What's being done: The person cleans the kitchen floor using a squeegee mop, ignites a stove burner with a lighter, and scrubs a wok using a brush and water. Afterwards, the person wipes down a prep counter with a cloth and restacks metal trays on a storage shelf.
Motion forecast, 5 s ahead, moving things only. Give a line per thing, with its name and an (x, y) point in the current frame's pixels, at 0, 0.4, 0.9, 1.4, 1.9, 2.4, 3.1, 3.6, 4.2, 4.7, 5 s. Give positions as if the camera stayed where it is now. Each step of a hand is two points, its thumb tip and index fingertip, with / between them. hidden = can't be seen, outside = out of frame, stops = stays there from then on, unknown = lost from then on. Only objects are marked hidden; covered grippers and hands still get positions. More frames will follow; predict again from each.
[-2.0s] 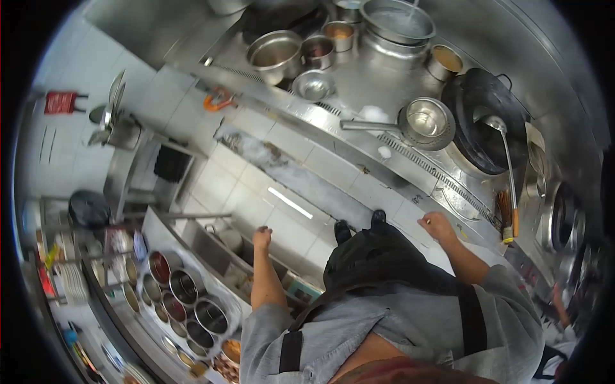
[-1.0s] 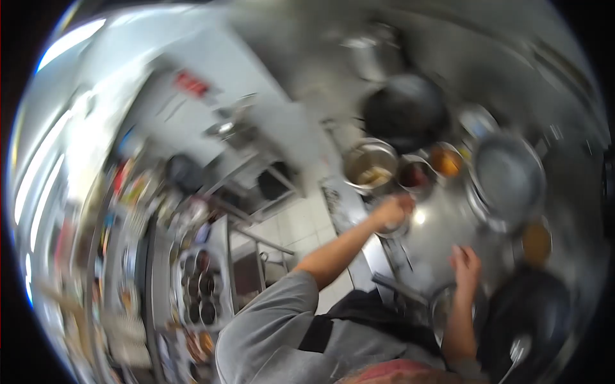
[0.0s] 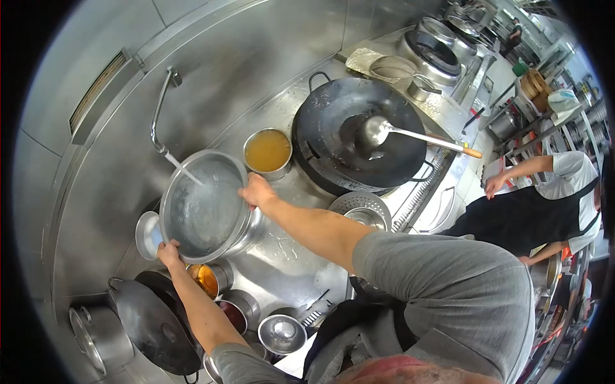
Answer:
stainless steel water basin: (205, 206) (222, 221) (365, 252) (510, 215) (515, 163) (531, 149) (518, 114) (517, 96) (485, 57) (455, 32) (447, 29)
left hand: (177, 244)/(172, 241) (184, 263)/(177, 259) (270, 306)/(261, 302) (443, 243)/(438, 239) (487, 146)/(483, 137) (510, 137)/(508, 131) (503, 100)/(500, 95) (506, 87)/(502, 83) (475, 50)/(471, 48) (443, 26)/(440, 25) (434, 24)/(431, 23)
right hand: (241, 191)/(248, 186) (267, 202)/(269, 197) (428, 240)/(422, 232) (544, 223)/(538, 217) (538, 188)/(536, 187) (551, 165)/(550, 166) (538, 131)/(537, 131) (535, 105)/(535, 105) (504, 63)/(504, 64) (473, 35)/(473, 37) (466, 30)/(466, 32)

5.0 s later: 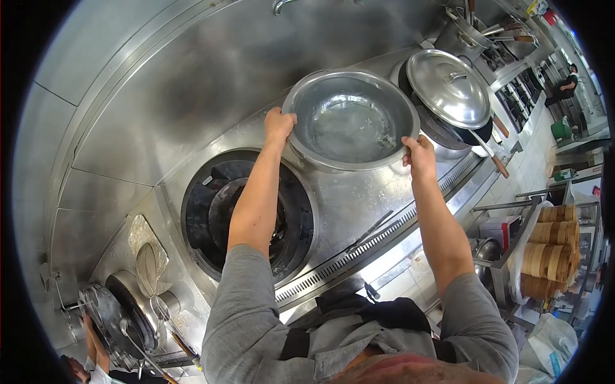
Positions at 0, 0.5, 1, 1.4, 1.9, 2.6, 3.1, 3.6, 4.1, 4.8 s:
stainless steel water basin: (351, 119) (342, 107) (341, 102) stops
thin flat metal tongs: (371, 230) (371, 230) (371, 230) (371, 230) (371, 231) (273, 378) outside outside outside hidden
chrome swivel faucet: (283, 4) (283, 4) outside (375, 47) (375, 47) (375, 47) hidden hidden hidden hidden
left hand: (291, 117)/(287, 113) (288, 105)/(276, 101) (295, 11)/outside (409, 115)/(405, 101) (361, 249)/(360, 245) outside outside outside outside (165, 383)/(164, 383)
right hand: (406, 138)/(408, 142) (401, 167)/(401, 161) (415, 316)/(414, 317) (411, 334)/(409, 334) (421, 342)/(424, 341) (394, 338)/(395, 336) (367, 350)/(369, 348) (253, 381)/(255, 379) (255, 376)/(256, 373) (233, 381)/(235, 376)

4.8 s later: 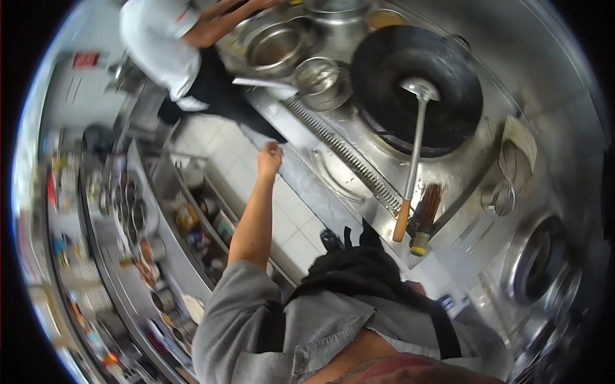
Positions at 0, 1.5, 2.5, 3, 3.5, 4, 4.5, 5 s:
long steel ladle with wooden handle: (415, 154) (415, 154) (415, 154) (429, 150) (441, 237) (444, 221) (446, 211) (446, 211)
left hand: (279, 148)/(276, 144) (217, 282)/(210, 278) (203, 283)/(199, 284) (270, 267)/(264, 258) (262, 283)/(263, 278) (264, 274)/(265, 271) (279, 276)/(278, 276) (279, 289)/(282, 287)
right hand: (401, 289)/(402, 285) (333, 265)/(332, 260) (320, 250)/(324, 247) (422, 206)/(432, 194) (413, 285)/(425, 278) (424, 263)/(430, 258) (349, 238)/(348, 230) (328, 249)/(327, 241)

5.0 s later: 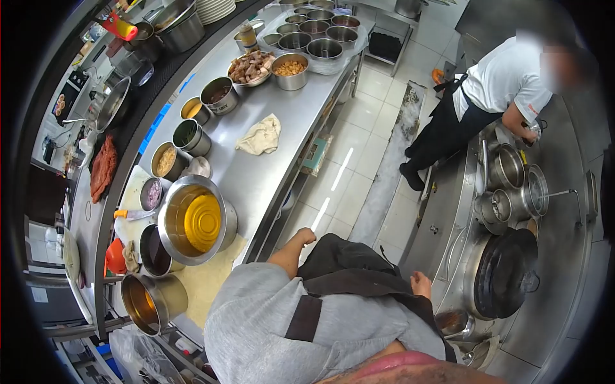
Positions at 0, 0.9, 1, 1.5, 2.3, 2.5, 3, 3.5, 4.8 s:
left hand: (311, 240)/(311, 241) (322, 252)/(318, 250) (331, 264)/(326, 268) (306, 278)/(306, 277) (290, 320)/(289, 320) (331, 323)/(334, 322) (339, 332)/(339, 331) (322, 373)/(323, 370) (165, 330)/(167, 327)
right hand: (412, 277)/(416, 273) (420, 266)/(420, 262) (422, 260)/(423, 256) (385, 234)/(384, 231) (272, 258)/(272, 261) (245, 290)/(245, 292) (95, 376)/(83, 363) (54, 304)/(53, 298) (66, 325)/(70, 329)

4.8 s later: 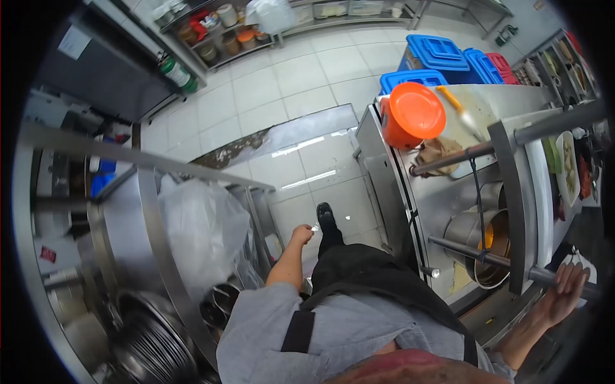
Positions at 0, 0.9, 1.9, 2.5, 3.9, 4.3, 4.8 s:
left hand: (312, 235)/(312, 231) (234, 170)/(234, 173) (190, 122)/(190, 127) (150, 89)/(150, 91) (330, 239)/(337, 246) (369, 241)/(374, 244) (430, 323)/(432, 324)
right hand: (582, 277)/(574, 286) (329, 42)/(330, 40) (317, 52)/(320, 51) (200, 38)/(201, 40) (285, 203)/(284, 205) (335, 293)/(333, 292) (360, 337)/(357, 337)

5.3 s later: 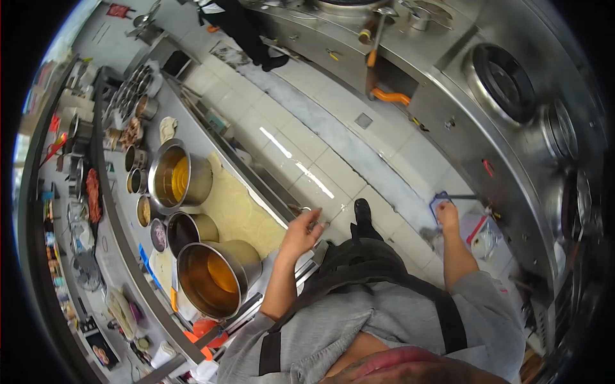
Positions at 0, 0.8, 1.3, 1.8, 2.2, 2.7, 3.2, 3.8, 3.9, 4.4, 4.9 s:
red and yellow long lighter: (56, 146) (56, 146) (56, 146) (48, 159) (50, 172) outside outside outside outside outside outside
left hand: (322, 225)/(318, 211) (205, 202)/(195, 197) (70, 137)/(67, 148) (58, 140)/(56, 157) (57, 158)/(58, 163) (218, 11)/(225, 13) outside outside outside outside outside
right hand: (437, 208)/(436, 210) (292, 115)/(292, 113) (369, 93)/(369, 90) (319, 77)/(322, 79) (290, 59)/(294, 60) (218, 9)/(220, 12) outside outside outside outside/(339, 1) outside

